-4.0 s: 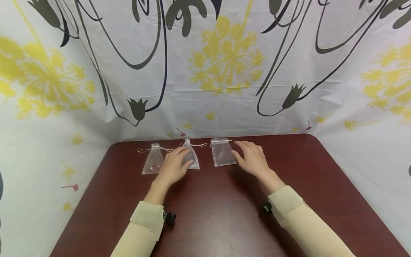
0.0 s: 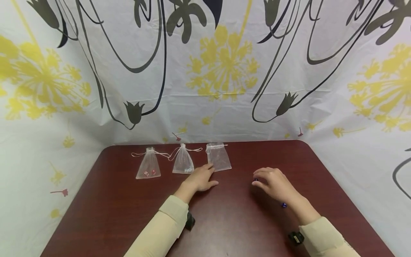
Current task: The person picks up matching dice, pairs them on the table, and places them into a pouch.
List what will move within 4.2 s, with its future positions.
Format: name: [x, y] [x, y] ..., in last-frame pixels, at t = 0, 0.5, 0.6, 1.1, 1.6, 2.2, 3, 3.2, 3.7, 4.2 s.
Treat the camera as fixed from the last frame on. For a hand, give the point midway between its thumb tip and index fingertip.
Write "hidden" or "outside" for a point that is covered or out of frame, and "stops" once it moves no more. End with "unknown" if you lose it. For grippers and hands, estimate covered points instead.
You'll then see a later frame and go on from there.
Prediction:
blue die: [256, 179] [233, 189] [227, 192] [211, 211] stops
right hand: [256, 181] [234, 190] [228, 194] [212, 213] [213, 215] [227, 181] [258, 180] [266, 181] [282, 184] [282, 196]

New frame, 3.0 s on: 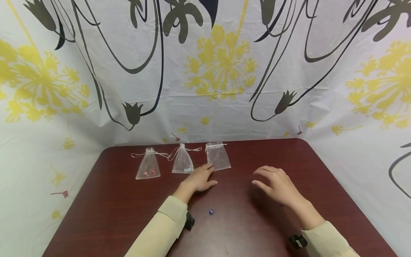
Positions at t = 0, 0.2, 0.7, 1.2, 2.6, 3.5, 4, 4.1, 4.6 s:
blue die: [283, 203] [283, 203] [283, 203] [283, 203] [256, 192] [227, 211] stops
right hand: [257, 178] [265, 179] [281, 183] [281, 194] [255, 194] [227, 216] [227, 181] [228, 173] [228, 165]

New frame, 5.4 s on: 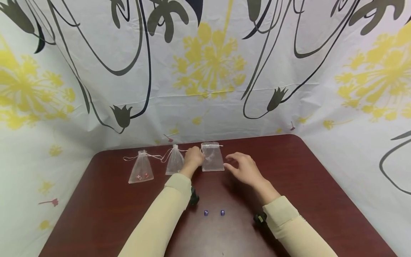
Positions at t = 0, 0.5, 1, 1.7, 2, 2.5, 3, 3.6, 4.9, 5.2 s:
sheer white drawstring pouch: [212, 157] [214, 151] [207, 155] [203, 166] [200, 167] [195, 170] [194, 174] [196, 176] [189, 173] [190, 173]
left hand: [206, 158] [209, 151] [199, 157] [195, 171] [192, 160] [190, 160] [193, 161] [190, 167] [182, 168] [182, 167]
right hand: [229, 162] [232, 157] [228, 152] [217, 154] [214, 156] [211, 159] [205, 163] [205, 167] [210, 188] [207, 197]

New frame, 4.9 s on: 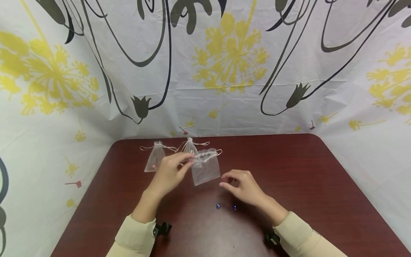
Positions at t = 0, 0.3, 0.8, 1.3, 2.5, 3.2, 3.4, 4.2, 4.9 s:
sheer white drawstring pouch: [205, 167] [206, 167] [208, 168] [207, 171] [207, 175] [214, 177] [211, 178] [209, 174] [209, 175]
blue die: [218, 206] [218, 206] [218, 208] [218, 210] [222, 162] [213, 160] [209, 189] [205, 186] [206, 187]
left hand: [198, 161] [199, 160] [200, 162] [201, 164] [203, 167] [210, 169] [209, 169] [205, 167] [206, 168]
right hand: [224, 183] [221, 191] [218, 204] [219, 212] [224, 165] [215, 162] [215, 160] [235, 168] [234, 198]

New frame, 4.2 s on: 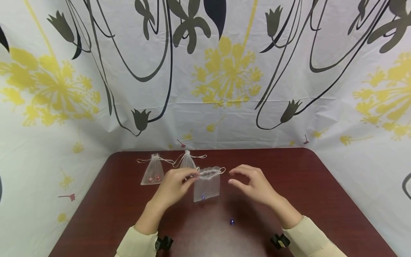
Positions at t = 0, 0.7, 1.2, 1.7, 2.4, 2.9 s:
blue die: [232, 221] [232, 221] [232, 222] [231, 218] [235, 167] [229, 163]
right hand: [232, 178] [232, 209] [234, 224] [235, 221] [237, 171] [232, 166]

